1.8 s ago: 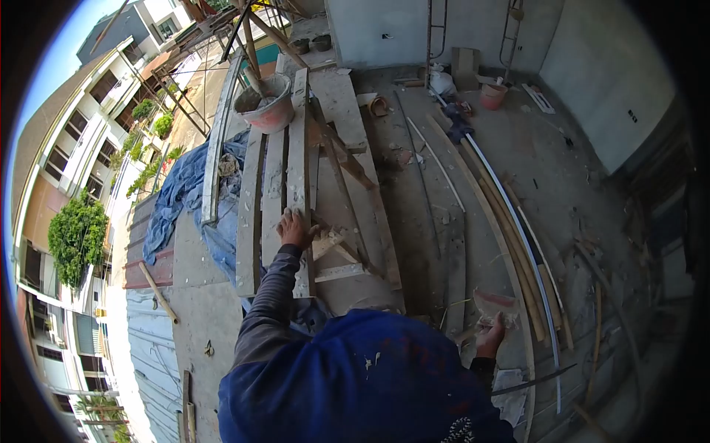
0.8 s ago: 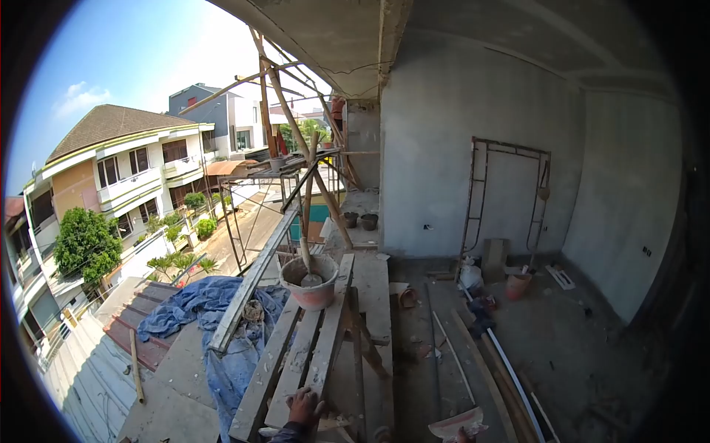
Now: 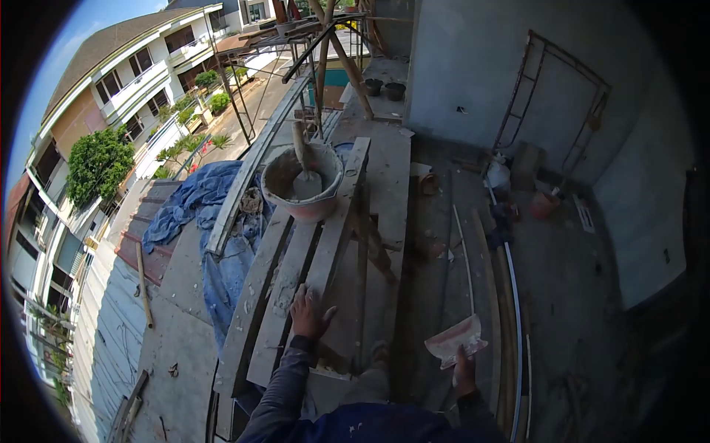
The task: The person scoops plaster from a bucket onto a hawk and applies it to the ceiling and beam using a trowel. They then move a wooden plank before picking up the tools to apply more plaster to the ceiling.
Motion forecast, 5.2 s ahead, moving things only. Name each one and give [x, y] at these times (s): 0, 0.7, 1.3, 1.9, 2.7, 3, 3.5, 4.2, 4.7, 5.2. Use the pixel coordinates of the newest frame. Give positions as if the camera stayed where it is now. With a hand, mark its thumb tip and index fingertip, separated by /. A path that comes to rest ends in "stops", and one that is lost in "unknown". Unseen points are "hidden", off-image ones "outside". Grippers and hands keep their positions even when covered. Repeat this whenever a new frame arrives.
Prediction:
pink plastic plaster scraper: [456, 339] [425, 274] [428, 252] [425, 214] [439, 187] [443, 185] [443, 184] [357, 100] [373, 113] [380, 126]
left hand: [333, 309]/[310, 289] [327, 305]/[311, 285] [327, 302]/[308, 283] [323, 301]/[304, 284] [313, 294]/[299, 287] [322, 283]/[304, 275] [332, 274]/[307, 264] [337, 261]/[314, 263] [340, 256]/[307, 257] [351, 248]/[339, 255]
right hand: [462, 346]/[462, 338] [424, 282]/[422, 283] [429, 259]/[426, 262] [426, 219]/[424, 222] [439, 189]/[436, 196] [443, 188]/[441, 192] [446, 184]/[442, 187] [362, 97]/[358, 101] [375, 110]/[374, 113] [382, 122]/[380, 127]

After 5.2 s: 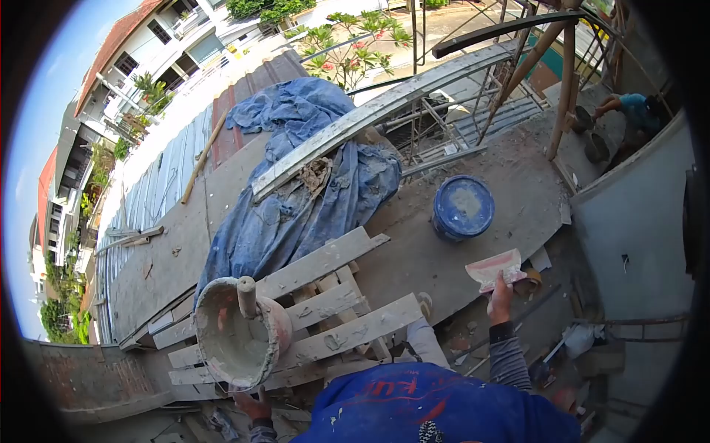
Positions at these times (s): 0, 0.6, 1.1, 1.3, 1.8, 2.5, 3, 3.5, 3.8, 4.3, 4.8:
pink plastic plaster scraper: [495, 269] [510, 229] [512, 242] [511, 236] [507, 229] [559, 236] [565, 184] [538, 153] [522, 147] [511, 160] [463, 134]
left hand: [260, 388]/[242, 385] [365, 321]/[344, 306] [396, 314]/[383, 299] [413, 311]/[402, 298] [415, 312]/[402, 301] [416, 307]/[403, 294] [404, 303]/[396, 295] [399, 287]/[392, 291] [397, 286]/[389, 290] [394, 288]/[387, 291] [394, 290]/[388, 296]
right hand: [502, 271]/[497, 267] [515, 230]/[509, 228] [518, 239]/[510, 239] [516, 236]/[510, 233] [512, 233]/[507, 227] [563, 241]/[561, 235] [570, 185]/[564, 182] [542, 156]/[536, 159] [528, 145]/[523, 144] [518, 157]/[512, 157] [477, 131]/[466, 132]

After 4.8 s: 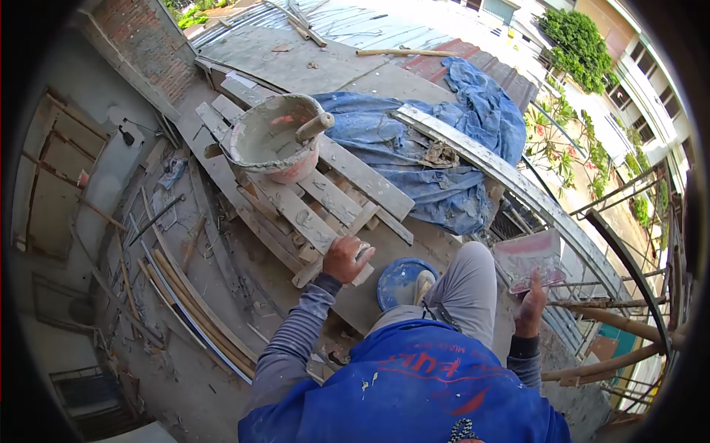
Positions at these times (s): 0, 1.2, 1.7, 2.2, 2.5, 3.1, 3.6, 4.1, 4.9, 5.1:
pink plastic plaster scraper: [529, 259] [475, 88] [419, 48] [331, 8] outside outside outside outside hidden hidden
right hand: [537, 270]/[532, 262] [499, 92]/[489, 98] unknown

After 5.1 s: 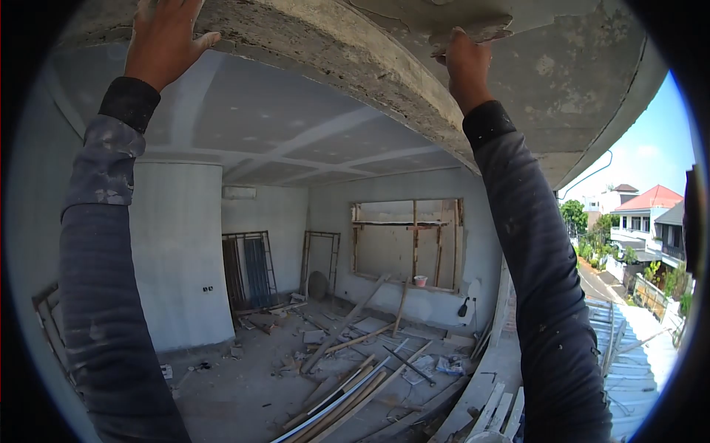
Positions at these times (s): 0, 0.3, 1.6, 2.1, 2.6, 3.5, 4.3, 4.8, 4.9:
pink plastic plaster scraper: [472, 30] [446, 12] [552, 39] [487, 18] outside outside outside [432, 33] [423, 26]
left hand: [207, 36]/outside [186, 42]/outside [188, 36]/outside [194, 31]/outside [188, 33]/outside unknown
right hand: [455, 27]/[462, 23] [420, 10]/[433, 3] [529, 46]/[533, 34] [487, 54]/[491, 22] [477, 26]/outside outside outside [415, 34]/[414, 28] [404, 25]/[401, 20]

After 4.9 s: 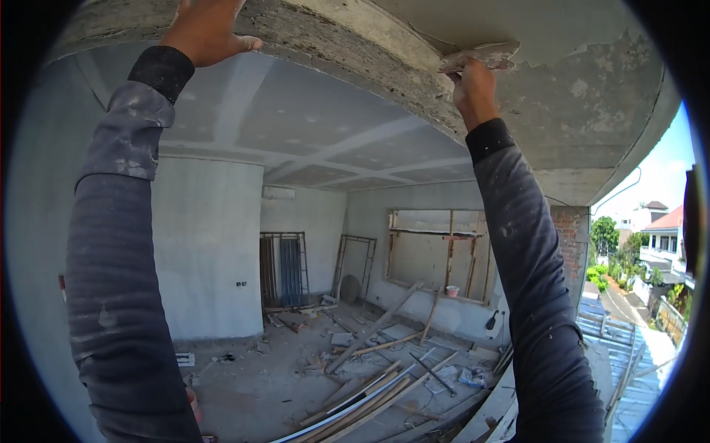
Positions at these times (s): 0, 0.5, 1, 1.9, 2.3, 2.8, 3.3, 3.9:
pink plastic plaster scraper: [478, 56] [454, 25] [457, 53] [452, 47] [483, 70] [535, 42] [620, 159] [509, 411]
left hand: [255, 41]/outside [250, 43]/outside [241, 44]/outside [246, 45]/outside [255, 48]/outside [256, 49]/outside [270, 43]/outside outside
right hand: [463, 55]/[459, 49] [447, 26]/[439, 23] [477, 54]/[459, 43] [480, 51]/[461, 38] [511, 76]/[497, 60] [561, 38]/[544, 29] [632, 172]/[622, 160] [511, 412]/[501, 417]

